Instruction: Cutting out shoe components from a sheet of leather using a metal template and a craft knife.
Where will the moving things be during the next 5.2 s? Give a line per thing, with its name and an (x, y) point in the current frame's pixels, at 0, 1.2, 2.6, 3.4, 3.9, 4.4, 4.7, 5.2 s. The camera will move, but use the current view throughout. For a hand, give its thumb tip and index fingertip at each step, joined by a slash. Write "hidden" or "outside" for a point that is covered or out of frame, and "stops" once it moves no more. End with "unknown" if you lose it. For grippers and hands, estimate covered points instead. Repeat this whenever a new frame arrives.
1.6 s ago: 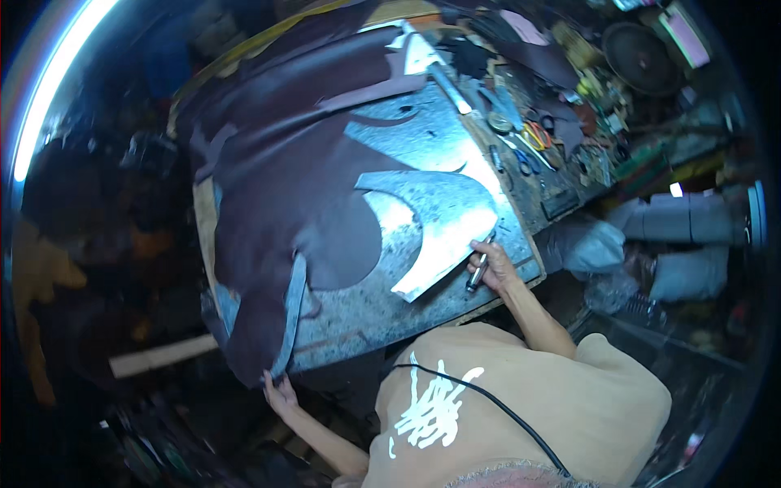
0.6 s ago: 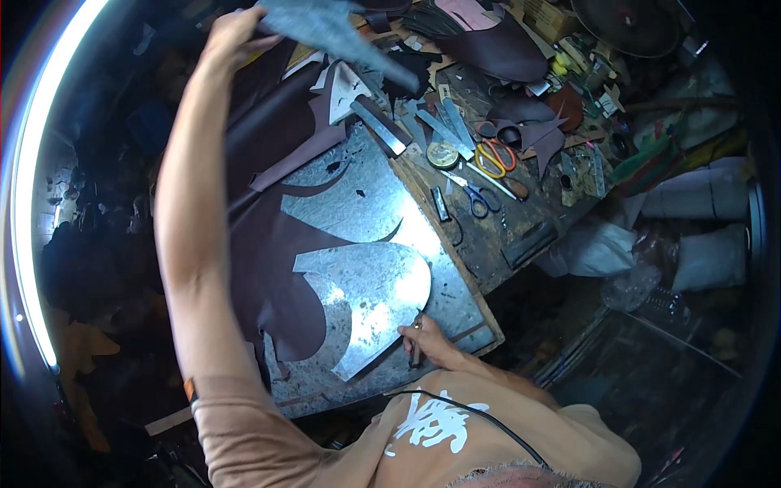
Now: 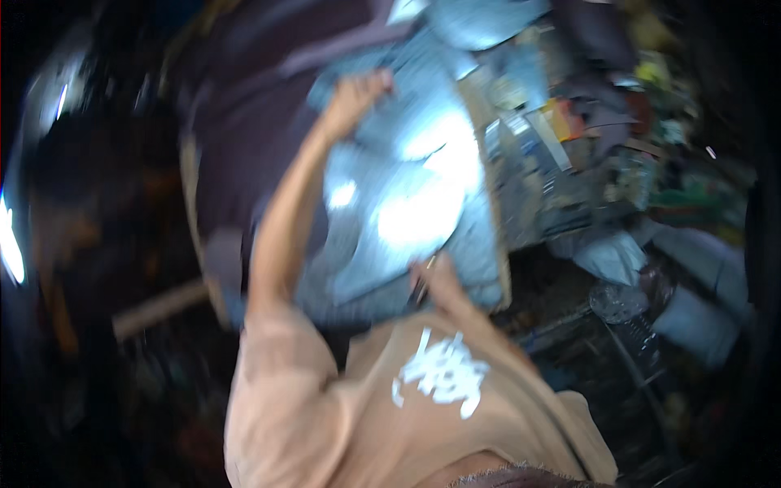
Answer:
large U-shaped metal template: (417, 201) (378, 148) (258, 119) (284, 167) (285, 166) (285, 166) (293, 180) (315, 197)
metal craft knife: (422, 283) (462, 260) hidden hidden (433, 150) (443, 155) (455, 153) (424, 212)
dark brown leather sheet: (250, 134) (250, 134) (250, 134) (249, 131) (247, 140) (240, 140) (243, 164) (239, 211)
left hand: (388, 84)/(392, 87) (247, 333)/(253, 337) (310, 302)/(306, 308) (232, 285)/(221, 284) (232, 272)/(220, 269) (230, 265)/(219, 263) (232, 280)/(232, 281) (254, 316)/(246, 322)
right hand: (413, 261)/(417, 277) (470, 233)/(474, 214) (288, 128)/(290, 113) (394, 147)/(400, 128) (409, 146)/(423, 136) (407, 146)/(424, 132) (421, 146)/(436, 143) (491, 153)/(505, 142)

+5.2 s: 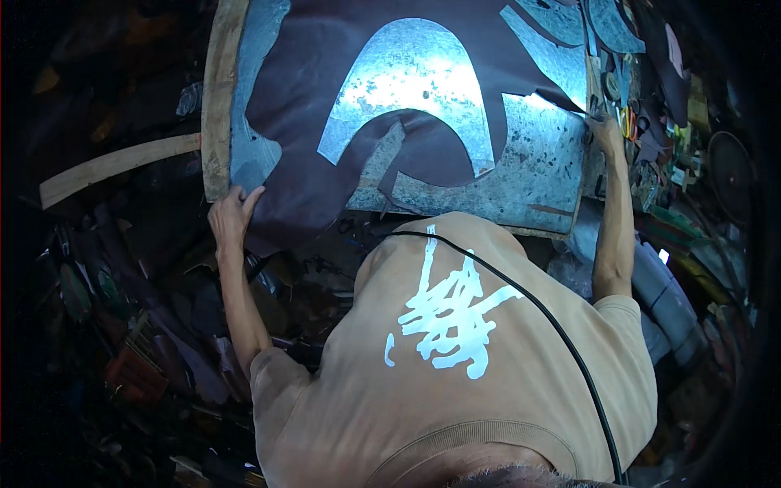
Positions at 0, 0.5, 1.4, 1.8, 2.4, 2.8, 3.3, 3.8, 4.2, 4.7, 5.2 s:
large U-shaped metal template: (411, 66) (416, 66) (422, 66) (433, 59) (434, 58) (436, 59) (435, 53) (435, 56) (437, 58) (434, 62) (429, 59)
metal craft knife: (529, 133) (485, 172) (495, 165) (502, 162) (496, 178) (495, 176) (498, 174) (501, 185) (498, 187) stops
dark brown leather sheet: (342, 30) outside stops
left hand: (260, 190)/(243, 199) (337, 172)/(322, 149) (341, 178)/(327, 157) (342, 161)/(330, 138) (337, 147)/(328, 124) (339, 147)/(328, 125) (338, 142)/(319, 119) (342, 143)/(326, 121) (339, 145)/(323, 122) (334, 147)/(320, 126) (335, 148)/(325, 128)
right hand: (583, 118)/(589, 115) (482, 183)/(498, 155) (490, 171)/(504, 156) (494, 162)/(507, 150) (484, 174)/(498, 157) (482, 177)/(496, 160) (487, 173)/(496, 159) (489, 180)/(498, 164) stops

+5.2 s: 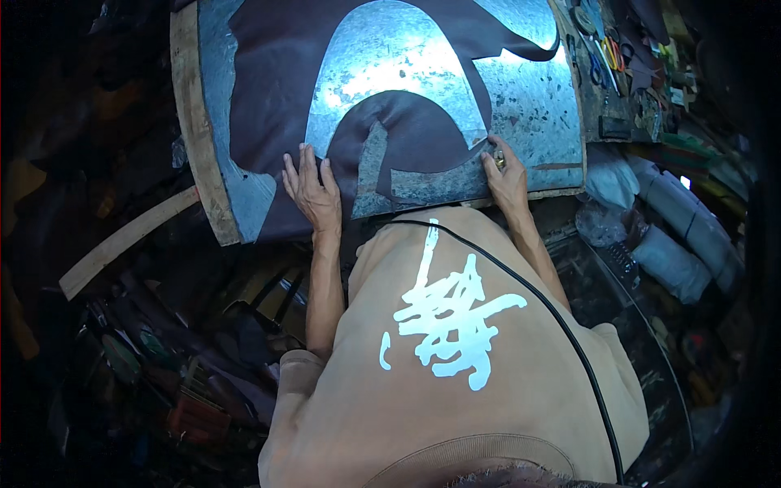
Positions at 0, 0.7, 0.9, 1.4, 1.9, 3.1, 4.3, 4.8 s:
large U-shaped metal template: (390, 46) (398, 32) (402, 36) (388, 26) (380, 13) (323, 48) (522, 64) (526, 58)
metal craft knife: (499, 160) (497, 147) (496, 151) (505, 140) (521, 86) (484, 111) (588, 189) (589, 187)
left hand: (326, 162)/(309, 146) (327, 147)/(312, 130) (327, 147)/(313, 130) (336, 148)/(316, 133) (363, 179)/(327, 163) (316, 178)/(283, 172) (308, 26)/(275, 13) (315, 29)/(285, 12)
right hand: (486, 155)/(491, 136) (485, 147)/(495, 125) (484, 148)/(494, 126) (492, 101)/(499, 102) (506, 62)/(502, 56) (454, 91)/(454, 81) (608, 160)/(604, 161) (600, 159)/(601, 149)

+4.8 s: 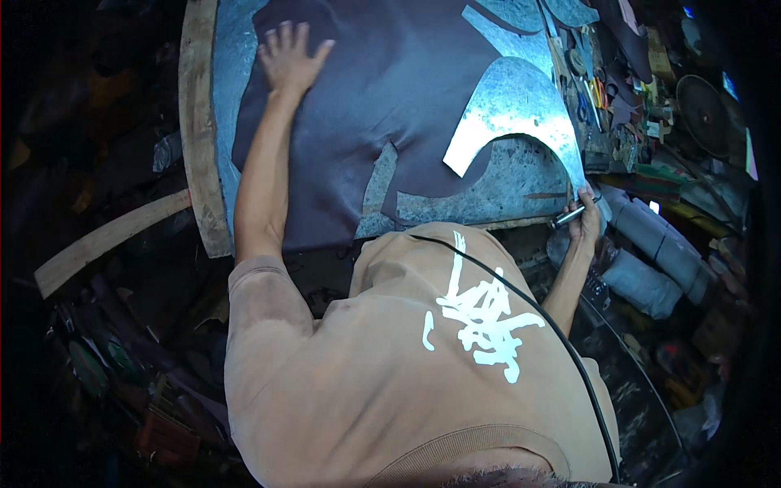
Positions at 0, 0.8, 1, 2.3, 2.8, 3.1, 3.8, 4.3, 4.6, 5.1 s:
large U-shaped metal template: (519, 98) (585, 111) (589, 133) (422, 25) (416, 24) (413, 27) (402, 33) (407, 27) (407, 27) (414, 28)
metal craft knife: (569, 216) (594, 229) (594, 244) (517, 92) (516, 90) (515, 86) (513, 76) (507, 68) (522, 88) (531, 89)
dark brown leather sheet: (378, 73) (378, 73) (378, 73) (378, 73) (378, 73) (378, 73) (378, 73) (295, 65) (295, 70) (309, 72)
left hand: (333, 47)/(305, 25) (425, 47)/(409, 18) (389, 1)/outside (384, 149)/(358, 117) (385, 144)/(365, 113) (389, 146)/(370, 115) (376, 135)/(368, 108) (370, 139)/(356, 113) (279, 188)/(242, 189) (281, 175)/(268, 199)
right hand: (580, 191)/(581, 182) (621, 217)/(619, 211) (620, 237)/(616, 233) (502, 74)/(500, 72) (503, 72)/(500, 69) (501, 73)/(499, 70) (502, 67)/(499, 63) (501, 69)/(500, 61) (518, 94)/(520, 79) (527, 87)/(528, 82)

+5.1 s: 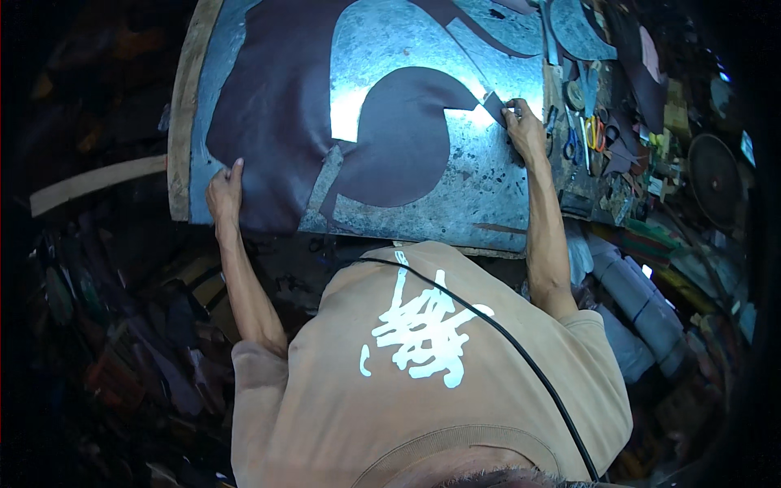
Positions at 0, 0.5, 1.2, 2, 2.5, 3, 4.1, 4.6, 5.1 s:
large U-shaped metal template: (388, 34) (372, 53) (361, 61) (361, 61) (361, 61) (353, 70) (381, 61) (376, 61) (359, 68)
metal craft knife: (514, 112) (498, 138) (479, 181) (425, 195) (467, 142) (475, 141) (474, 149) (475, 150) (490, 160)
dark brown leather sheet: (293, 67) (292, 51) (278, 54) (271, 76) (258, 114) stops
left hand: (244, 159)/(232, 179) (217, 182)/(214, 199) (333, 221)/(315, 205) (305, 252)/(295, 240) (302, 197)/(275, 172) (321, 182)/(295, 153) (311, 184)/(301, 166) (310, 184)/(303, 168) (302, 166)/(301, 159)
right hand: (508, 109)/(512, 105) (490, 138)/(494, 132) (462, 173)/(466, 162) (412, 196)/(409, 191) (457, 147)/(469, 130) (458, 142)/(470, 123) (468, 150)/(469, 133) (469, 149)/(468, 134) (478, 137)/(478, 134)

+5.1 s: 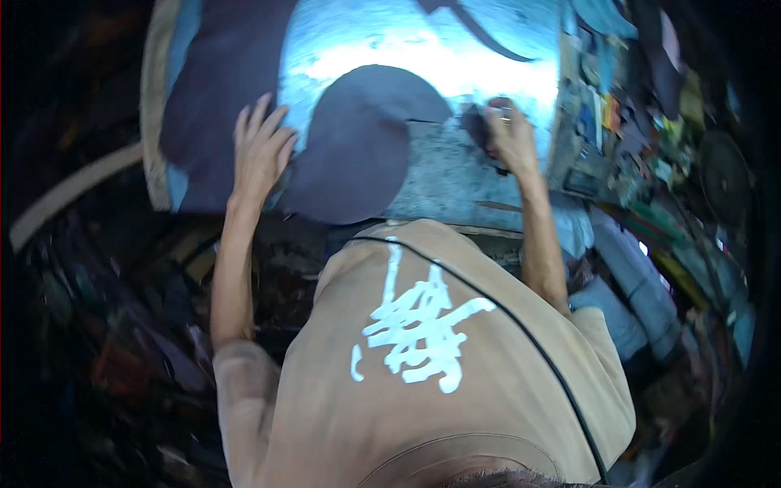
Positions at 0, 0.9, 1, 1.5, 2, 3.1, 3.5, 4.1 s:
large U-shaped metal template: (356, 27) (338, 33) (340, 31) (347, 29) (347, 35) (336, 30) (337, 23) (345, 24)
metal craft knife: (503, 137) (303, 139) (302, 139) (309, 142) (319, 145) (349, 69) (360, 47) hidden
left hand: (291, 137)/(289, 129) (303, 120)/(313, 88) (305, 120)/(315, 88) (310, 118)/(325, 88) (310, 116)/(323, 95) (309, 133)/(314, 94) (308, 131)/(315, 94) (305, 133)/(316, 101)
right hand: (491, 110)/(491, 105) (317, 151)/(307, 135) (315, 151)/(305, 134) (323, 152)/(315, 139) (330, 153)/(324, 142) (346, 118)/(325, 125) (352, 95)/(329, 104) (385, 66)/(366, 64)

